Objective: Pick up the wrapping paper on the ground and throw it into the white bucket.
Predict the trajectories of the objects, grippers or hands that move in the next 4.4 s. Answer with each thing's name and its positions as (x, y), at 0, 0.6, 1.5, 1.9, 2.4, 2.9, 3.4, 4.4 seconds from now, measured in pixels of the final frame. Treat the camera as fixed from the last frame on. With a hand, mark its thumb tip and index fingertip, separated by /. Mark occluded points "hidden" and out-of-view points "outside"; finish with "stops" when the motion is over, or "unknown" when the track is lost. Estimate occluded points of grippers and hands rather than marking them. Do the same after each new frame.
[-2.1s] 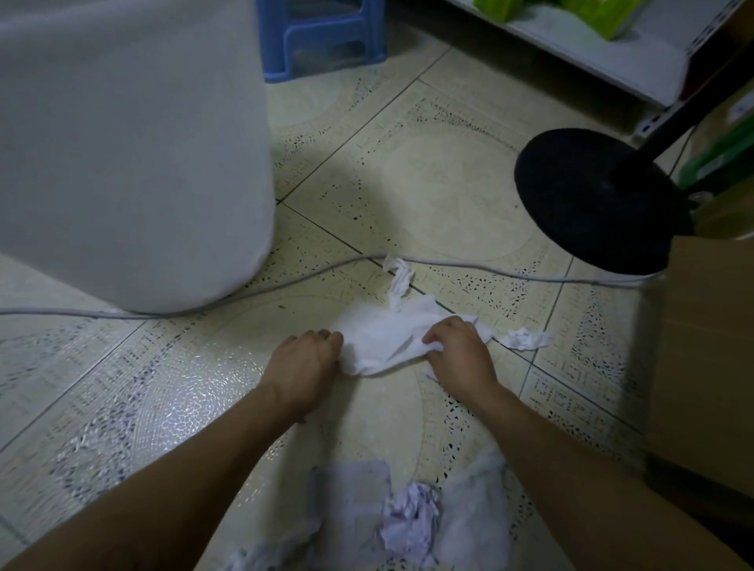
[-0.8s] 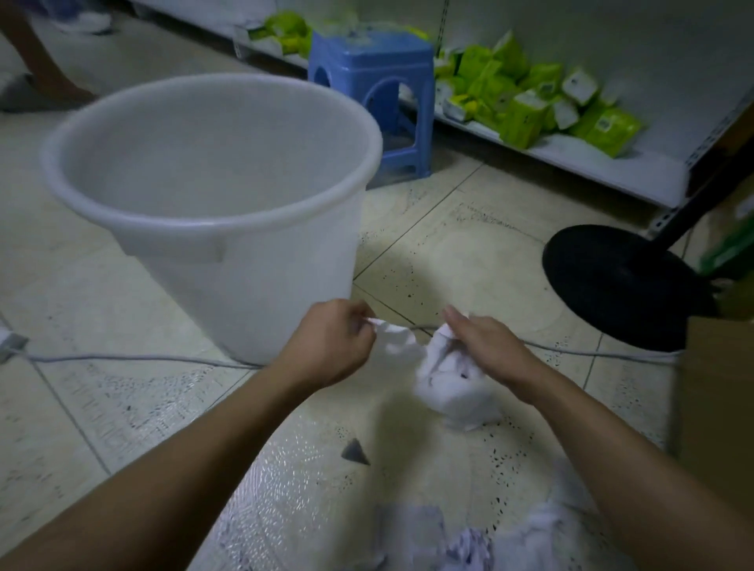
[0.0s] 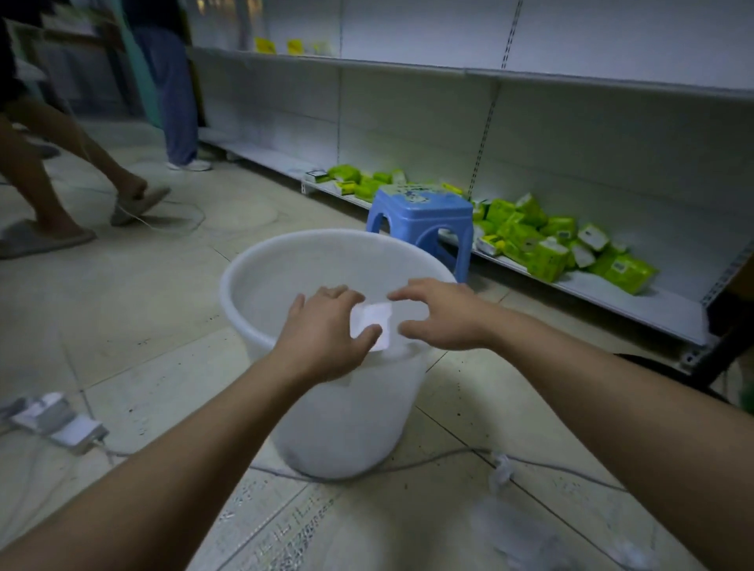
white wrapping paper sheet: (509, 524) (509, 524) (527, 566) (537, 368) (386, 323) (386, 323) hidden hidden
left hand: (379, 322)/(362, 291) (581, 529)/(575, 485) (488, 550)/(498, 540) (507, 351)/(521, 351) (362, 311)/(364, 278) (526, 400)/(531, 364) (534, 547)/(527, 496) (478, 519)/(481, 517)
right hand: (397, 322)/(387, 289) outside/(638, 546) (566, 570)/(558, 566) (560, 385)/(544, 381) (396, 315)/(386, 290) (549, 400)/(548, 351) outside/(631, 542) outside

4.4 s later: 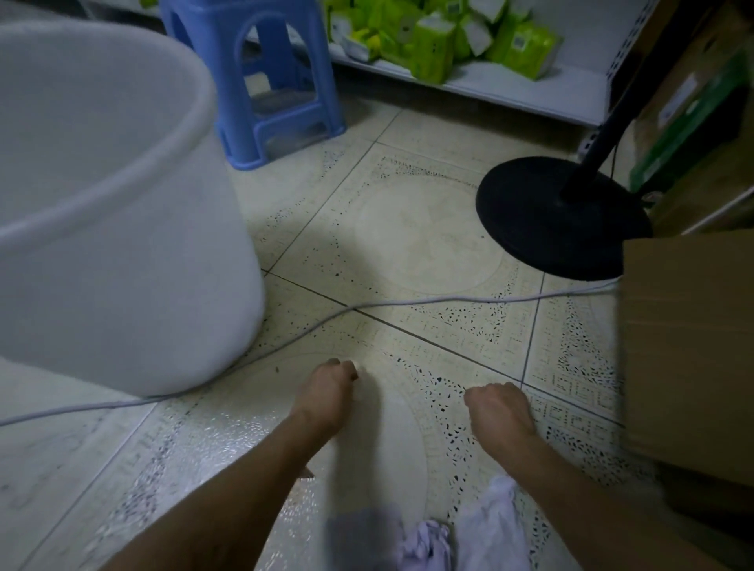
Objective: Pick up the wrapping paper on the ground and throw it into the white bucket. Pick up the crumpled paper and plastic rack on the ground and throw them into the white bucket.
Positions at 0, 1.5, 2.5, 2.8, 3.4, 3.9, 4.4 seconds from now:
crumpled paper ball: (426, 546) (426, 546) (410, 496) (384, 412) outside hidden hidden
wrinkled white tissue: (491, 527) (491, 527) (456, 489) (446, 427) outside outside hidden
left hand: (351, 380)/(357, 376) (367, 428)/(373, 373) (400, 491)/(396, 476) (376, 414)/(375, 399) outside outside (272, 479)/(284, 428)
right hand: (484, 406)/(471, 406) (400, 454)/(388, 364) (468, 474)/(480, 498) (453, 409)/(451, 425) outside (33, 176)/(0, 104) (344, 508)/(335, 444)

